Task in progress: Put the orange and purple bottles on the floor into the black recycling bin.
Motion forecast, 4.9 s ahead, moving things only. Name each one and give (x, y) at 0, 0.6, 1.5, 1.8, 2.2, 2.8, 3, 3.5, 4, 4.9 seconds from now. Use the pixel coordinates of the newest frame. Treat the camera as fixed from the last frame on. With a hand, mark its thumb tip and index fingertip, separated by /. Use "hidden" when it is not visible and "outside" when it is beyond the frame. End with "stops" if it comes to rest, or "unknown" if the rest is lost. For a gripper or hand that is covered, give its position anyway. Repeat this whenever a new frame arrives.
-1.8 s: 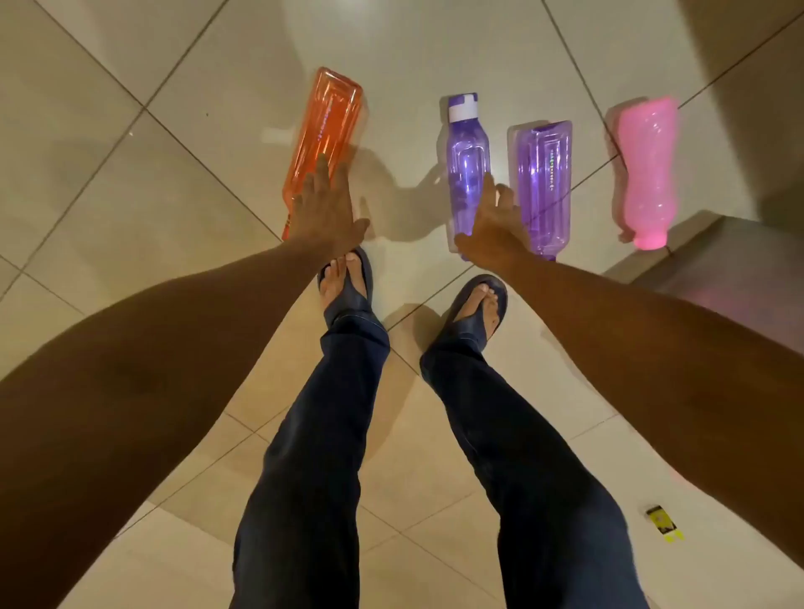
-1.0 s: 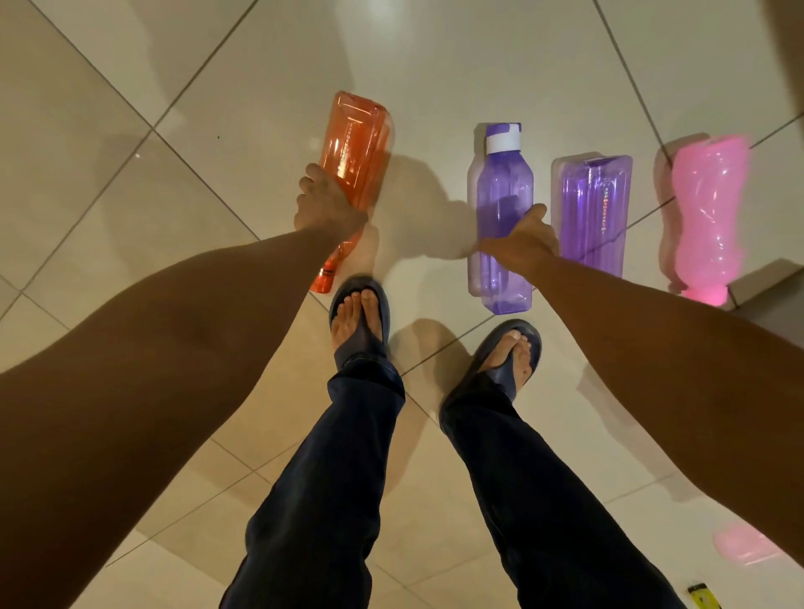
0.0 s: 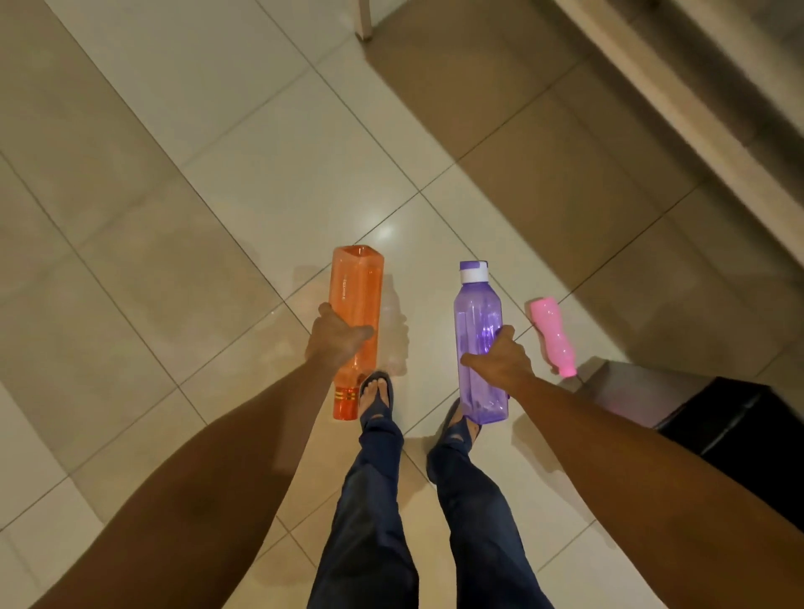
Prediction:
orange square bottle with orange cap: (354, 324) (342, 346) (491, 440) (591, 567) outside outside outside outside (801, 567) (682, 491)
purple bottle with white flip cap: (480, 342) (459, 403) (616, 596) outside outside outside outside outside outside outside
left hand: (372, 328)/(334, 310) (353, 366)/(303, 320) (543, 539)/(518, 456) outside outside outside outside outside outside outside/(780, 533)
right hand: (458, 358)/(494, 334) (429, 421)/(479, 382) outside/(666, 580) outside outside outside outside outside outside outside

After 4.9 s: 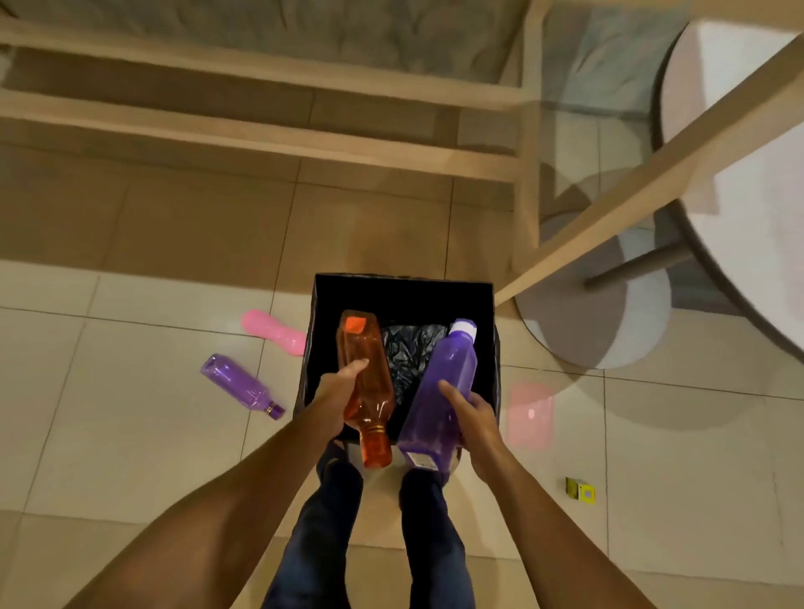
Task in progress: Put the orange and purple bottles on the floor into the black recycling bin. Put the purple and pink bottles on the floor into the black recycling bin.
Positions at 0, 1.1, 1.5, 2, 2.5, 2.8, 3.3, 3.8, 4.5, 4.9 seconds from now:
orange square bottle with orange cap: (367, 383) (354, 353) (354, 353) (354, 353) (354, 353) (354, 353) hidden hidden hidden hidden
purple bottle with white flip cap: (441, 396) (390, 358) (398, 365) stops
left hand: (370, 361)/(365, 373) (364, 363)/(347, 359) (371, 382)/(356, 378) (357, 387)/(342, 378) (316, 449)/(289, 416) (277, 500)/(228, 469) (180, 545)/(117, 502) (15, 605)/outside outside outside
right hand: (438, 385)/(444, 392) (392, 369)/(398, 365) (402, 392)/(410, 387) (396, 378)/(404, 374) (367, 438)/(376, 380) (349, 474)/(340, 400) (255, 530)/(257, 437) (96, 578)/(114, 480) outside/(10, 350) (22, 368)/(34, 293)

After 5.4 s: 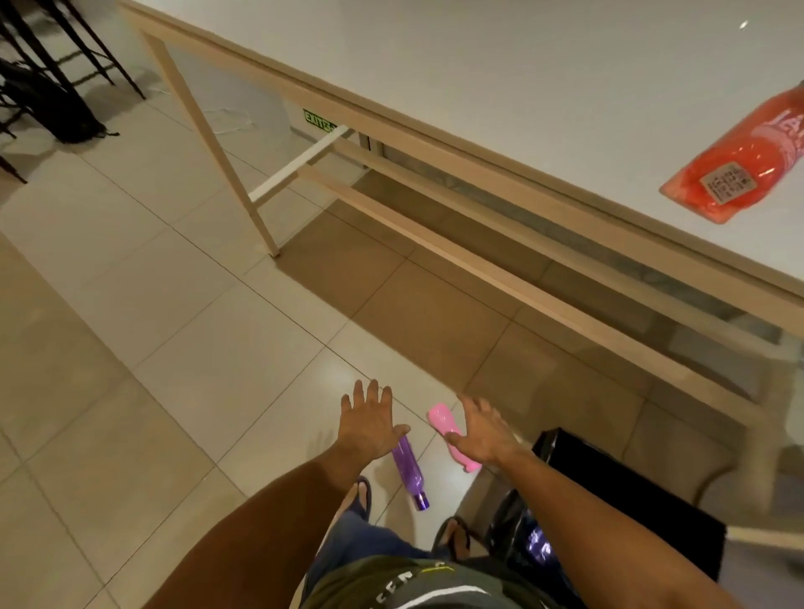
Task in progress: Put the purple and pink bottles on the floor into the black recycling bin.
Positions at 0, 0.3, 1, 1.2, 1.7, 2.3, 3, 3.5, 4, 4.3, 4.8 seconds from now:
purple square bottle with gold-striped cap: (410, 471) (410, 471) (410, 471) (410, 471) (410, 471) (403, 452) (398, 425) (363, 395) (341, 376) (361, 371) (452, 436)
pink curvy bottle: (452, 437) (452, 437) (452, 437) (452, 437) (452, 437) (447, 440) (437, 449) (421, 416) (434, 417) (474, 416) (521, 502)
left hand: (406, 422)/(383, 383) (401, 427)/(384, 392) (397, 431)/(378, 414) (399, 437)/(382, 419) (407, 451)/(384, 437) (412, 457)/(398, 459) (406, 420)/(390, 424) (367, 393)/(356, 392) (338, 354)/(346, 364) (359, 345)/(368, 360) (462, 404)/(464, 414)
right hand: (445, 434)/(462, 393) (438, 440)/(457, 405) (431, 442)/(444, 417) (429, 441)/(442, 419) (432, 446)/(445, 426) (441, 452)/(456, 437) (424, 454)/(444, 449) (406, 418)/(430, 412) (419, 412)/(446, 410) (452, 411)/(477, 414) (506, 497)/(527, 506)

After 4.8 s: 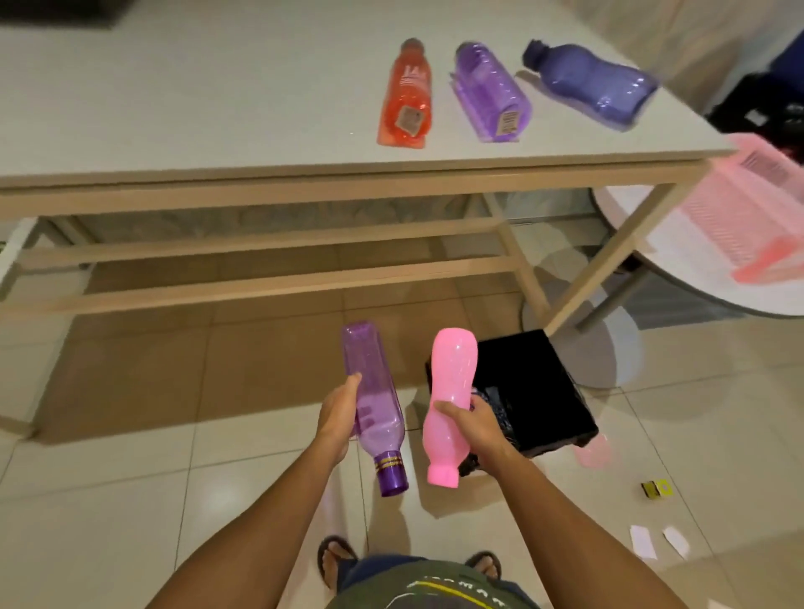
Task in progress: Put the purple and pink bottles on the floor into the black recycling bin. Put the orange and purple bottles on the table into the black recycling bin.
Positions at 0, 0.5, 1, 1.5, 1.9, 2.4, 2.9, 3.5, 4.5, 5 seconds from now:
purple square bottle with gold-striped cap: (376, 404) (460, 427) (486, 424) (493, 387) (479, 390) (467, 407) (446, 414) (456, 420) stops
pink curvy bottle: (450, 406) (551, 439) (574, 454) (565, 419) (549, 414) (519, 412) (499, 437) (501, 422) stops
left hand: (364, 377)/(371, 384) (477, 405)/(467, 417) (523, 399)/(509, 404) (528, 352)/(492, 354) (512, 350)/(487, 362) (501, 380)/(475, 381) (477, 400)/(456, 387) (487, 408)/(480, 397) (557, 337)/(540, 317) (581, 273)/(566, 246)
right hand: (439, 408)/(454, 404) (554, 431)/(557, 439) (585, 433)/(584, 449) (570, 391)/(572, 411) (562, 383)/(556, 408) (532, 386)/(528, 407) (505, 413)/(513, 430) (502, 416)/(502, 420) (562, 345)/(577, 338) (593, 272)/(614, 261)

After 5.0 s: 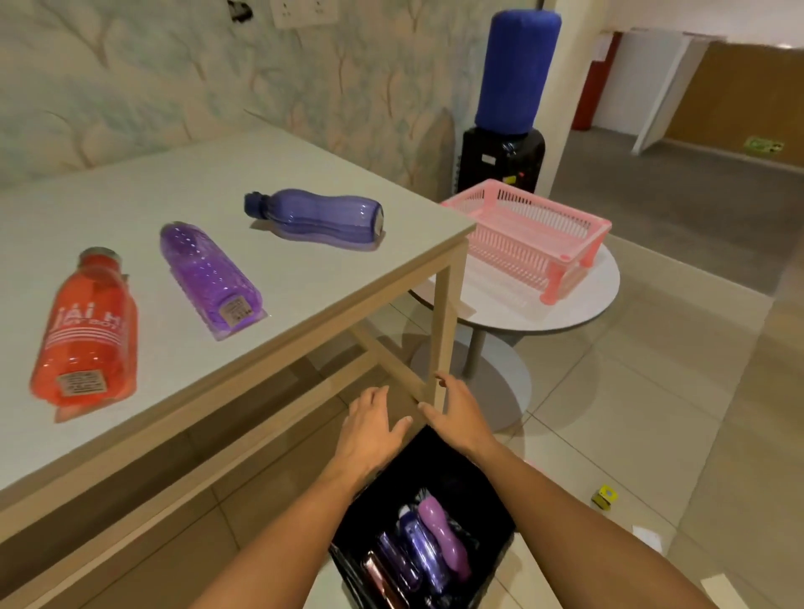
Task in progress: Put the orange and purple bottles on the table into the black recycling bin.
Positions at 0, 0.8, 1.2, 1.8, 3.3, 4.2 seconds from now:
orange printed bottle with steel cap: (88, 333) (88, 333) (88, 333) (83, 317) (329, 309) (400, 483)
purple ribbed bottle with steel cap: (210, 276) (210, 276) (210, 276) (199, 274) (410, 298) (466, 489)
left hand: (407, 412)/(382, 381) (261, 286)/(224, 242) (151, 295)/(71, 259) (140, 335)/(53, 300) (360, 349)/(310, 306) (419, 494)/(373, 472)
right hand: (419, 402)/(434, 372) (280, 276)/(298, 236) (186, 274)/(219, 218) (188, 302)/(215, 251) (408, 355)/(430, 302) (456, 500)/(469, 490)

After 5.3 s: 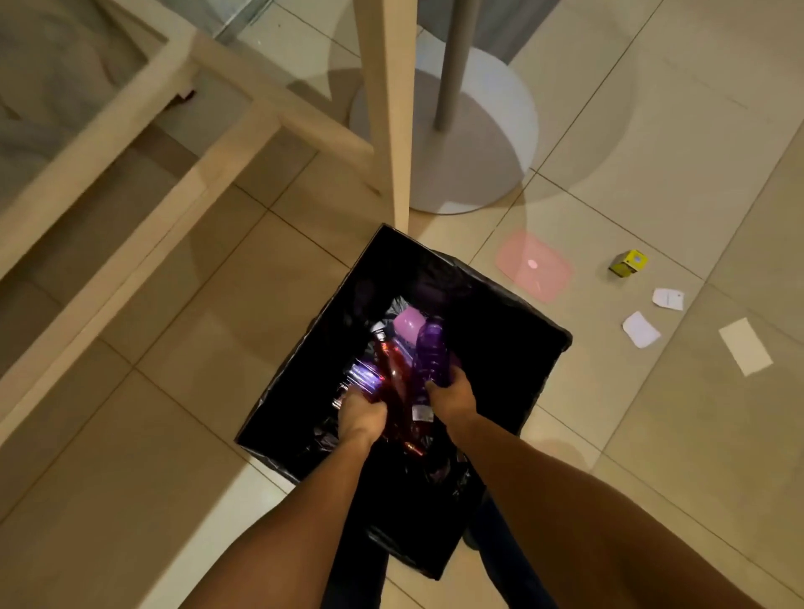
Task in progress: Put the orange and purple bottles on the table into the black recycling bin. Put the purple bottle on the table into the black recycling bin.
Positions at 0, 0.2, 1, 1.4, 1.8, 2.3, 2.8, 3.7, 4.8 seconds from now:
orange printed bottle with steel cap: (397, 383) (389, 431) (389, 431) (389, 431) hidden hidden hidden hidden hidden
purple ribbed bottle with steel cap: (430, 364) (447, 356) (447, 356) (447, 356) hidden hidden hidden hidden hidden
left hand: (384, 407)/(377, 396) (387, 404)/(380, 397) (330, 354)/(281, 315) (144, 132)/outside unknown
right hand: (426, 387)/(442, 373) (427, 399)/(441, 383) (393, 341)/(453, 282) (279, 112)/outside unknown

